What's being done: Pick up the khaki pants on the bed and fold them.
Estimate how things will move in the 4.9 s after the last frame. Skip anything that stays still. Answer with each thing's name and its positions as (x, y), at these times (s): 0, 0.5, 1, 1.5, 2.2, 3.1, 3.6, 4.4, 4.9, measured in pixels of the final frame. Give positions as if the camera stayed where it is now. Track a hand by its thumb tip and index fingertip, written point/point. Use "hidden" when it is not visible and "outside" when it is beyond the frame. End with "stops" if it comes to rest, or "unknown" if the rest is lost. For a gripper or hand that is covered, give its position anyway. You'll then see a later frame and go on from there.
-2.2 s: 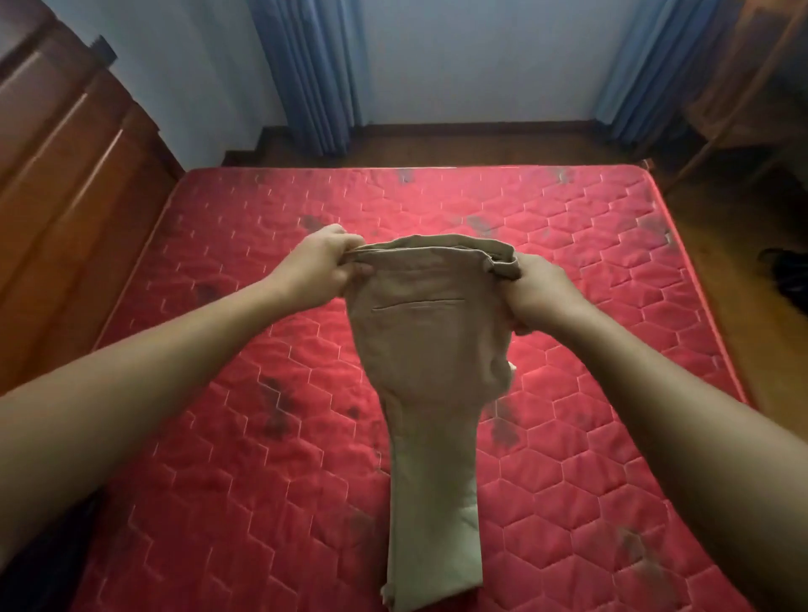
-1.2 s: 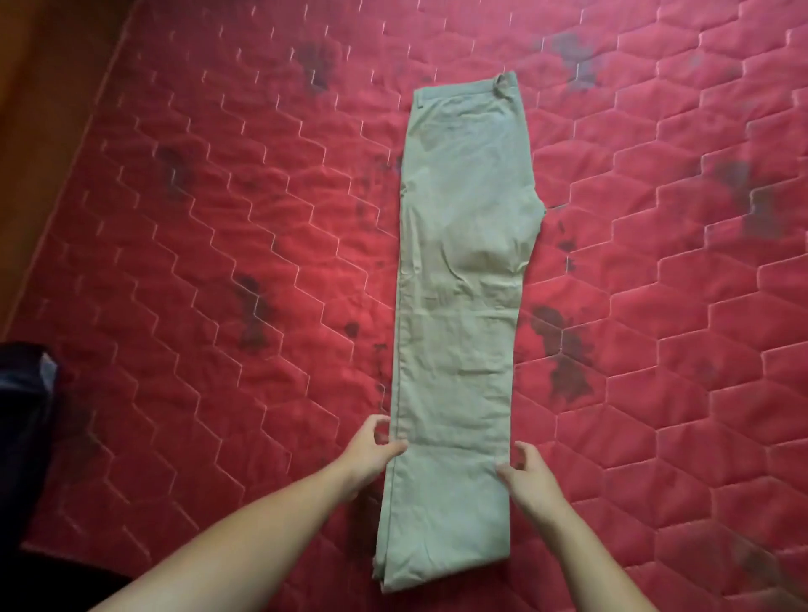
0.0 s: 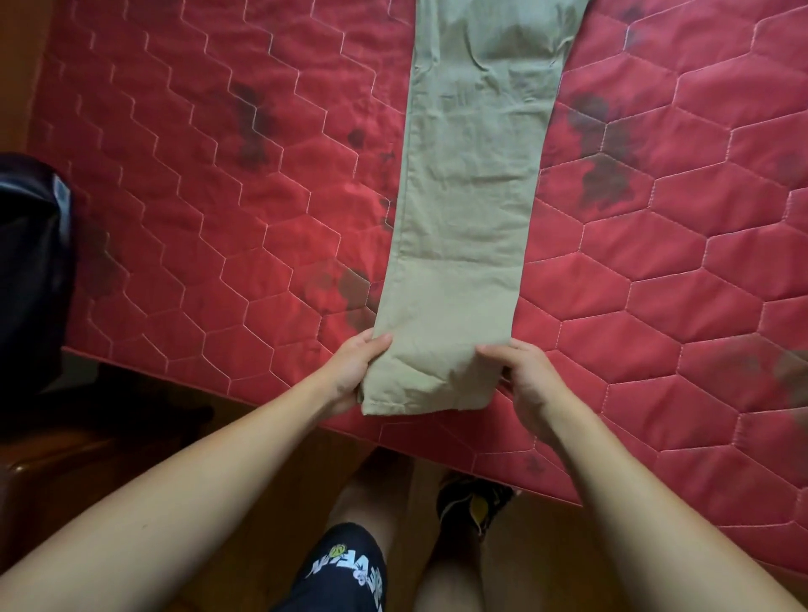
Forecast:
khaki pants: (470, 183) (462, 219) (458, 239) (463, 237) (467, 217) (475, 228) (459, 214) (462, 213) (480, 136)
left hand: (392, 339)/(404, 338) (388, 347)/(390, 359) (407, 264)/(400, 270) (391, 358)/(398, 342) (405, 190)/(400, 186) (453, 133)/(450, 98) (428, 233)/(422, 196) (390, 343)/(398, 321) (386, 249)/(395, 239)
right hand: (474, 353)/(468, 350) (476, 389)/(468, 397) (481, 322)/(469, 326) (474, 374)/(469, 367) (495, 232)/(501, 225) (477, 179)/(501, 132) (458, 294)/(479, 245) (463, 378)/(464, 346) (493, 273)/(486, 257)

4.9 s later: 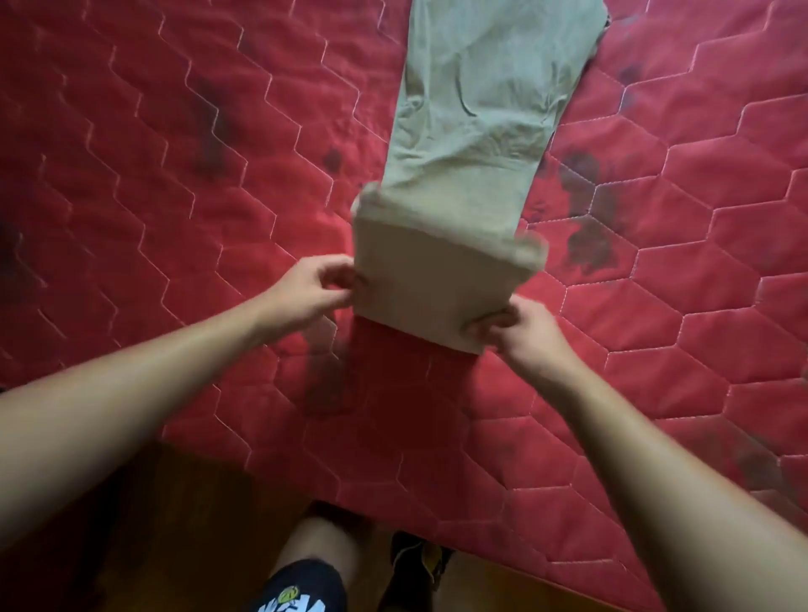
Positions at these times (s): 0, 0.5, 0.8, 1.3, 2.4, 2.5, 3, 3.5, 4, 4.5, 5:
khaki pants: (467, 177) (468, 114) (481, 131) (458, 245) (461, 212) (459, 216) (452, 253) (449, 256) (444, 207) (457, 206) (458, 209)
left hand: (358, 299)/(370, 288) (401, 134)/(403, 125) (390, 234)/(401, 230) (364, 383)/(372, 374) (388, 210)/(389, 203) (383, 246)/(391, 239) (366, 367)/(378, 362) (366, 280)/(368, 268) (375, 167)/(374, 150) (386, 150)/(397, 123) (393, 312)/(387, 271)
right hand: (473, 335)/(468, 319) (503, 122)/(502, 123) (477, 269)/(472, 255) (453, 429)/(441, 411) (474, 205)/(469, 209) (464, 242)/(457, 250) (454, 384)/(447, 366) (456, 310)/(475, 293) (484, 202)/(462, 180) (488, 159)/(481, 131) (446, 327)/(463, 287)

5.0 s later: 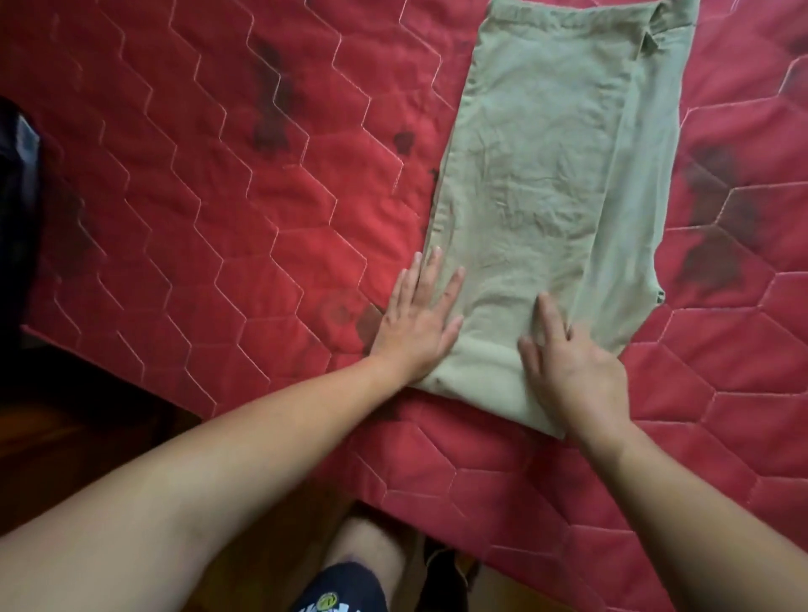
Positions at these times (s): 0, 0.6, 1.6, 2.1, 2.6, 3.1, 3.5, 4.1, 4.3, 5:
khaki pants: (549, 208) (543, 232) (548, 210) (550, 212) (554, 216) (541, 213) (532, 218) (537, 228) stops
left hand: (457, 319)/(455, 272) (461, 325)/(461, 273) (529, 170)/(531, 125) (543, 98)/(531, 60) (539, 97)/(531, 40) (486, 222)/(482, 172) (477, 229)/(473, 181) (475, 269)/(476, 221) (469, 312)/(476, 264) (459, 344)/(466, 297)
right hand: (520, 343)/(543, 299) (531, 374)/(561, 315) (553, 217)/(580, 170) (587, 104)/(625, 50) (582, 106)/(626, 48) (562, 240)/(595, 188) (517, 344)/(556, 290) (516, 360)/(564, 299) (516, 360)/(565, 299) (508, 379)/(543, 322)

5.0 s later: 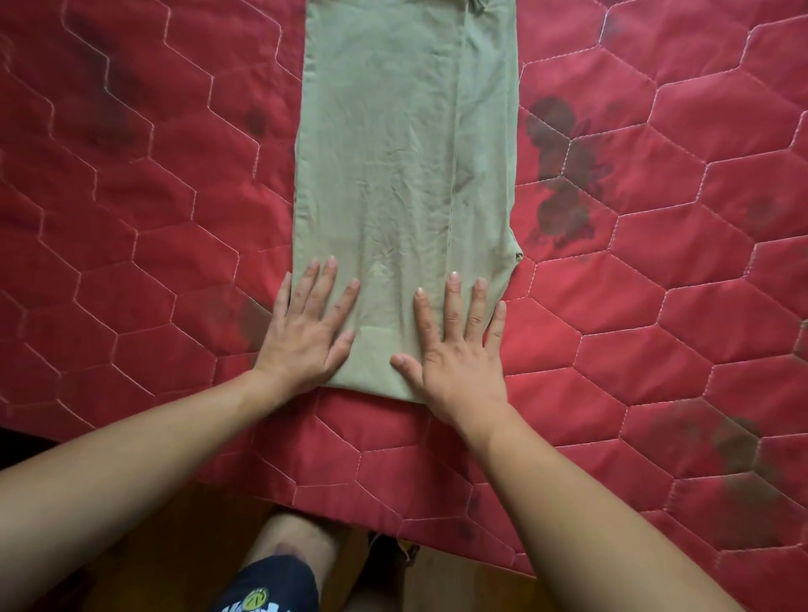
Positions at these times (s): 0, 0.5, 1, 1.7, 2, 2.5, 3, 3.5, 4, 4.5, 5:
khaki pants: (404, 196) (404, 192) (403, 195) (404, 199) (406, 186) (395, 127) (404, 84) (410, 83) (408, 66) (409, 74) (409, 109)
left hand: (349, 326)/(348, 278) (350, 334)/(350, 282) (349, 333)/(351, 282) (354, 343)/(353, 288) (322, 391)/(348, 330) (274, 170)/(267, 166) (304, 134)/(303, 103) (310, 90)/(307, 53) (338, 64)/outside (383, 68)/outside (375, 111)/(364, 44)
right hand: (397, 354)/(426, 292) (393, 374)/(416, 307) (389, 384)/(417, 304) (388, 395)/(416, 309) (433, 392)/(420, 343) (446, 189)/(454, 197) (460, 122)/(458, 105) (475, 143)/(473, 122) (462, 100)/(497, 22) (403, 112)/(442, 28) (397, 148)/(437, 73)

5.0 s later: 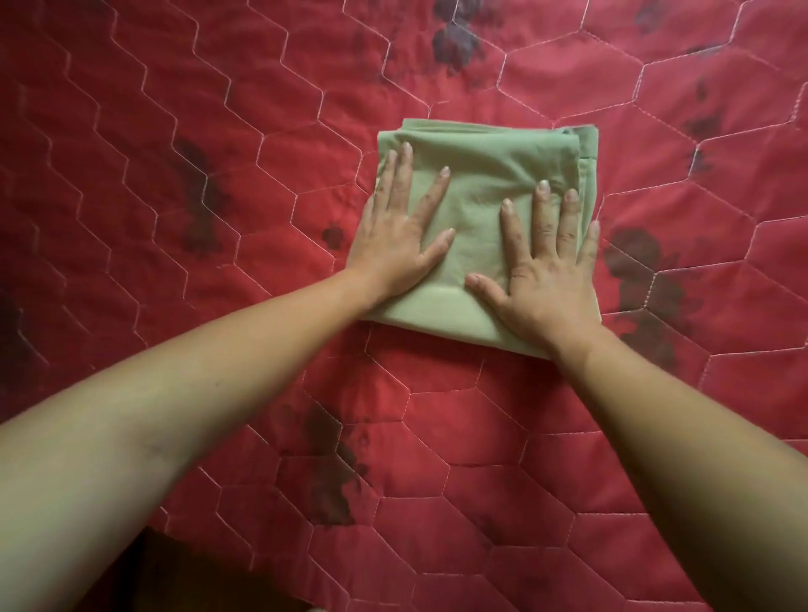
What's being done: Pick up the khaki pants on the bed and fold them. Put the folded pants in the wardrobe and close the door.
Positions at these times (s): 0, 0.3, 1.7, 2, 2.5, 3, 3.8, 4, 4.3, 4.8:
khaki pants: (482, 233) (461, 330) (443, 399) (441, 414) (438, 472) outside hidden hidden hidden hidden
left hand: (448, 233)/(441, 172) (429, 328)/(419, 269) (414, 451)/(419, 398) (387, 419)/(354, 363) (369, 439)/(376, 405) outside/(203, 523) unknown
right hand: (470, 273)/(513, 202) (452, 371)/(490, 303) (447, 491)/(469, 423) (473, 469)/(520, 404) (499, 499)/(493, 474) outside unknown

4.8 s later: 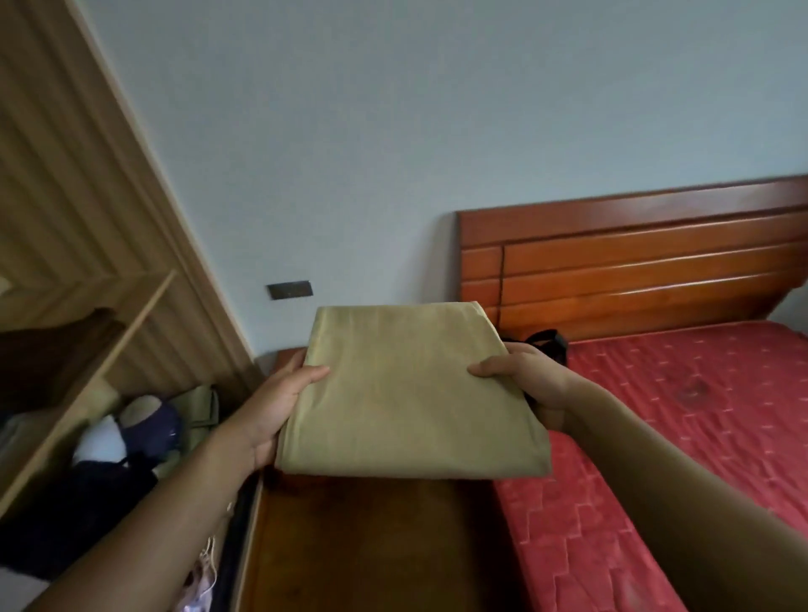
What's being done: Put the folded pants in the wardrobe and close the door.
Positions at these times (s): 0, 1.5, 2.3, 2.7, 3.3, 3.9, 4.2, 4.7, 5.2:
khaki pants: (408, 391) (13, 360) outside outside outside outside stops
left hand: (331, 367)/(337, 353) outside outside outside outside (2, 427)/outside outside outside outside
right hand: (473, 370)/(461, 363) (39, 317)/(22, 321) outside outside outside (2, 384)/outside outside outside outside

